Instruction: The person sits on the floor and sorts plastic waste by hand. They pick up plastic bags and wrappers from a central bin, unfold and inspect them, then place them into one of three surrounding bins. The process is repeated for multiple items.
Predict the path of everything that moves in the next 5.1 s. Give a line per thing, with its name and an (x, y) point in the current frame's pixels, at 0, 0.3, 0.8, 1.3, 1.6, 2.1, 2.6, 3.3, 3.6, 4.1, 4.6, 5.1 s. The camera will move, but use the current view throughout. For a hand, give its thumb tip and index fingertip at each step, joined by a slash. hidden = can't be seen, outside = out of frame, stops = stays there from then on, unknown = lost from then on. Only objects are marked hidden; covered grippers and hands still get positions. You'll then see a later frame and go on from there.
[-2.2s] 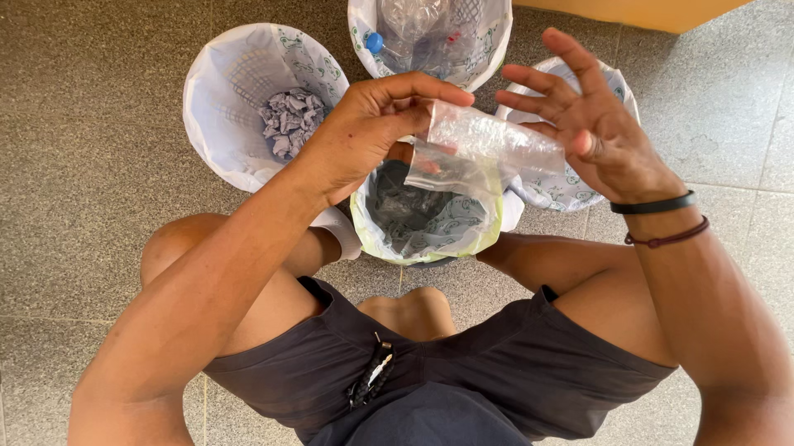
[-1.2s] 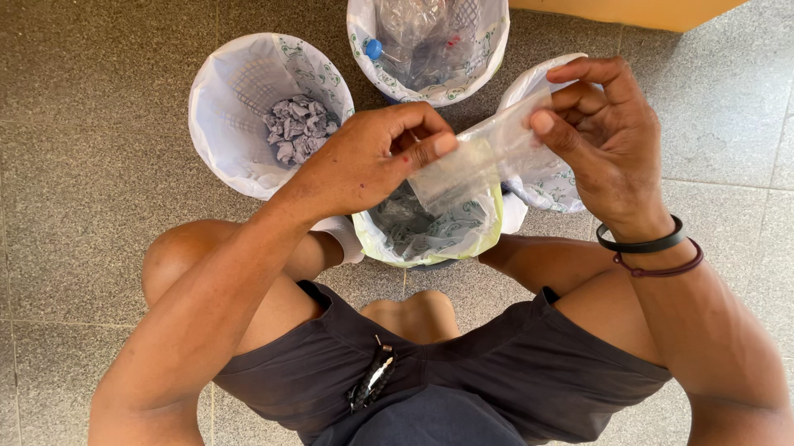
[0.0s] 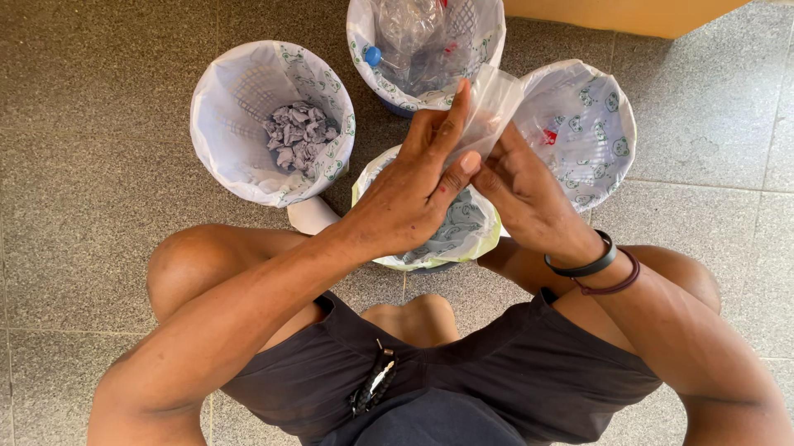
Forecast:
clear zip plastic bag: (486, 118) (475, 137) (475, 156) (508, 119) (517, 142) stops
crinkled clear plastic wrapper: hidden hidden hidden hidden hidden hidden hidden hidden (450, 194) (456, 124) (465, 149) (469, 119)
left hand: (473, 161)/(464, 83) (464, 145)/(469, 103) (456, 168)/(466, 164) (464, 180)/(464, 136) (434, 185)/(440, 130) (402, 145)/(396, 93) (385, 142)/(379, 87) (389, 147)/(386, 99) (413, 195)/(409, 151) (450, 143)/(440, 135) (434, 137)/(459, 134) (407, 92)/(410, 54)
right hand: (467, 167)/(464, 116) (482, 162)/(482, 115) (496, 149)/(487, 120) (522, 119)/(538, 82) (547, 134)/(576, 107) (382, 192)/(382, 179) (389, 182)/(392, 170) (413, 190)/(408, 180) (444, 213)/(451, 203) (474, 145)/(464, 131) (495, 137)/(482, 119) (484, 133)/(485, 94)

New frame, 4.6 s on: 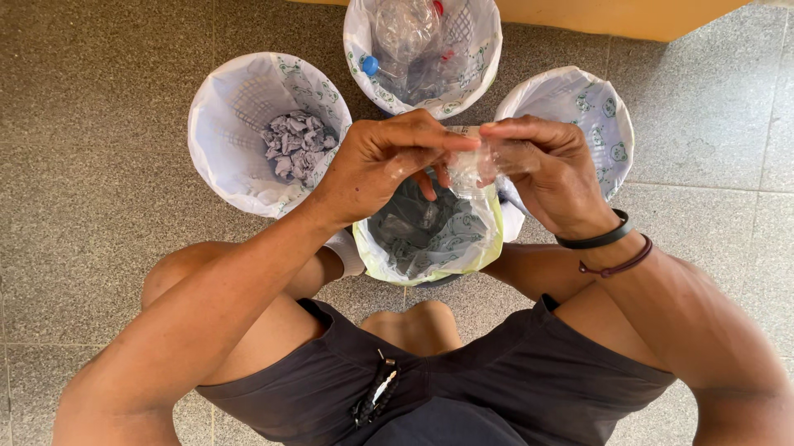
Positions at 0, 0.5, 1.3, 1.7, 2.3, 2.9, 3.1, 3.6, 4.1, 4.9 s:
crinkled clear plastic wrapper: (471, 161) (475, 132) (446, 140) (438, 157) (467, 141) (467, 143) (501, 135) hidden hidden hidden
left hand: (442, 150)/(466, 147) (416, 107)/(417, 70) (436, 154)/(438, 123) (426, 142)/(429, 119) (452, 167)/(444, 154) (452, 139)/(456, 119) (439, 127)/(437, 120) (441, 165)/(435, 117) (432, 156)/(420, 102) (420, 171)/(412, 141)
right hand: (500, 149)/(487, 132) (490, 145)/(490, 108) (475, 153)/(462, 144) (458, 137)/(447, 120) (454, 184)/(467, 156) (481, 140)/(491, 121) (521, 125)/(514, 115) (549, 119)/(574, 90) (389, 151)/(362, 138) (422, 209)/(421, 205)

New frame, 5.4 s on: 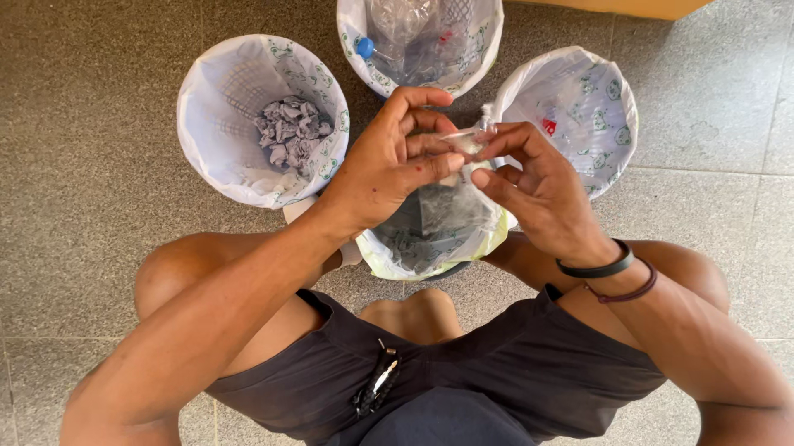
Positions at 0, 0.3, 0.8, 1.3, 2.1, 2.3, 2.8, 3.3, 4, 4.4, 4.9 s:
clear wrapper with printed label: (457, 173) (457, 151) (464, 170) (475, 173) (506, 174) (479, 168) (481, 172) (476, 176) (464, 248) (449, 231) (447, 215)
left hand: (461, 165)/(453, 106) (462, 168)/(440, 103) (475, 187)/(492, 142) (432, 185)/(477, 185) (474, 201)/(488, 128) (469, 195)/(472, 143) (466, 186)/(476, 150) (442, 169)/(460, 182) (452, 263)/(462, 242) (440, 256)/(438, 239) (440, 232)/(426, 228)
right hand: (478, 178)/(488, 155) (491, 171)/(511, 124) (483, 181)/(477, 147) (521, 169)/(509, 174) (524, 182)/(552, 189) (499, 184)/(527, 146) (496, 180)/(487, 162) (522, 183)/(507, 182) (482, 247)/(482, 226) (482, 239)/(471, 202) (477, 214)/(456, 204)

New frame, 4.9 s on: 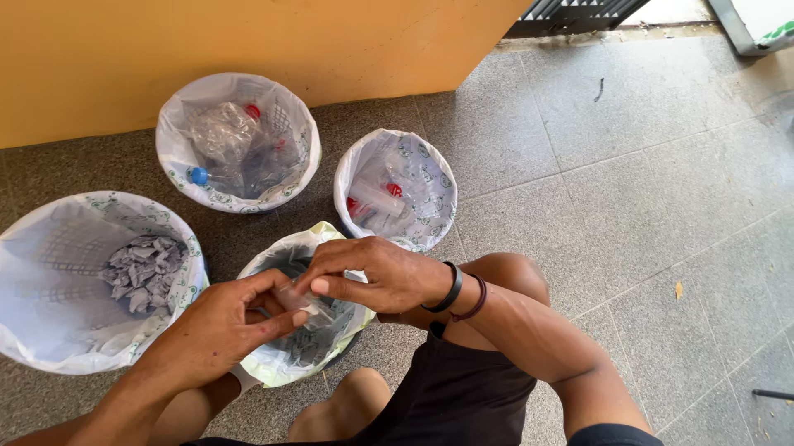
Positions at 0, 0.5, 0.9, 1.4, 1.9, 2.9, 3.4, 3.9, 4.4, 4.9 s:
clear wrapper with printed label: (301, 304) (289, 284) (283, 286) (282, 286) (302, 261) hidden hidden hidden hidden hidden
left hand: (307, 319)/(298, 318) (282, 292)/(281, 268) (260, 291)/(274, 271) (264, 287)/(278, 283) (300, 279)/(297, 256) (277, 266)/(263, 231) (257, 270)/(238, 238) (241, 297)/(222, 268) (240, 297)/(221, 264) (261, 304)/(244, 266)
right hand: (314, 297)/(298, 294) (303, 276)/(295, 263) (313, 276)/(305, 265) (315, 277)/(288, 256) (324, 267)/(324, 241) (407, 178)/(405, 167) (384, 200)/(387, 173) (289, 305)/(290, 293) (315, 278)/(316, 272) (289, 297)/(292, 294)

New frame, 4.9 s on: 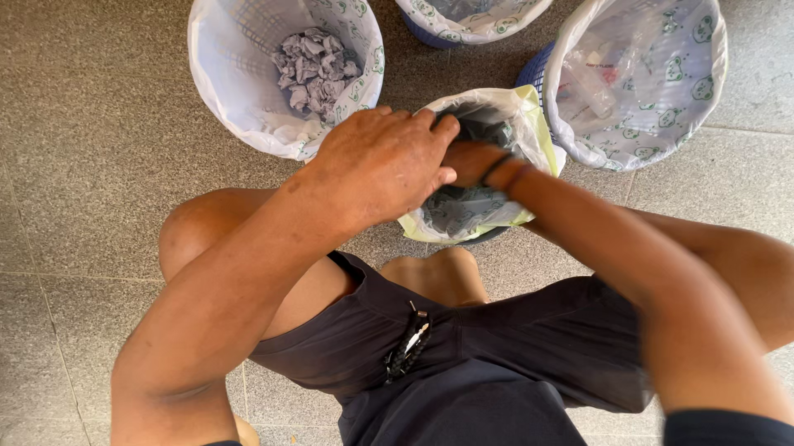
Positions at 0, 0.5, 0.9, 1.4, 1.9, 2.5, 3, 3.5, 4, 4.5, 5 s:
translucent whitish plastic bag: hidden (574, 104) (534, 144) (482, 160) (559, 119) (508, 95) (523, 91) (563, 141) (562, 117) (615, 180) (556, 123)
left hand: (452, 178)/(443, 125) (458, 122)/(456, 64) (442, 151)/(444, 109) (434, 151)/(427, 108) (448, 128)/(444, 73) (519, 100)/(485, 20) (495, 88)/(493, 55) (508, 125)/(567, 131) (494, 127)/(527, 100) (559, 185)/(568, 142) (543, 136)/(571, 65)
right hand: (433, 174)/(433, 171) (678, 69)/(642, 82) (567, 163)/(548, 133) (508, 178)/(505, 151) (586, 109)/(585, 73) (534, 100)/(533, 77) (525, 109)/(527, 87) (586, 94)/(584, 109) (587, 143)/(557, 132) (613, 111)/(620, 73) (429, 166)/(434, 155)

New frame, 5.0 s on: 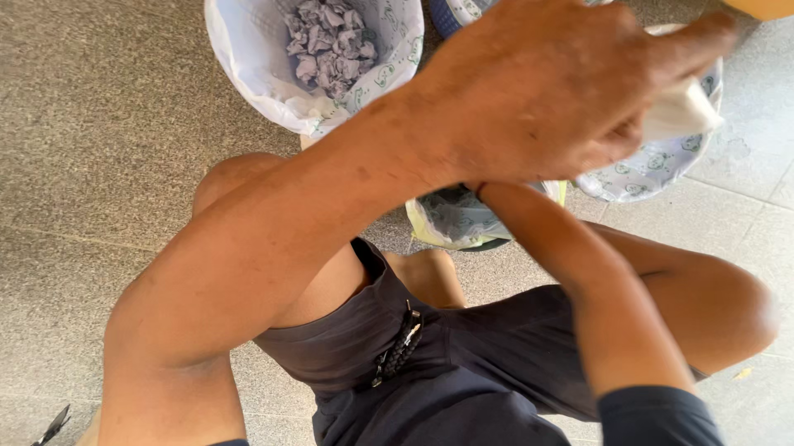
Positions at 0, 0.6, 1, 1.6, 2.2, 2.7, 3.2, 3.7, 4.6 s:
translucent whitish plastic bag: (676, 111) (625, 76) (596, 127) (623, 155) (661, 133) (661, 134) (645, 125) (782, 164) hidden
small clear plastic scrap: hidden (521, 180) (649, 174) (650, 160) hidden hidden hidden hidden hidden
left hand: (648, 125)/(726, 45) (582, 76)/(629, 41) (583, 120)/(588, 90) (650, 163)/(656, 112) (660, 163)/(701, 85) (614, 147)/(652, 169) (588, 151)/(619, 175) (634, 214)/(657, 203) (495, 67)/outside
right hand: (451, 145)/(456, 134) (536, 179)/(529, 176) (630, 162)/(627, 144) (643, 164)/(675, 145) (670, 165)/(724, 100) (671, 138)/(718, 111) (659, 148)/(657, 102) outside (599, 151)/(611, 115)

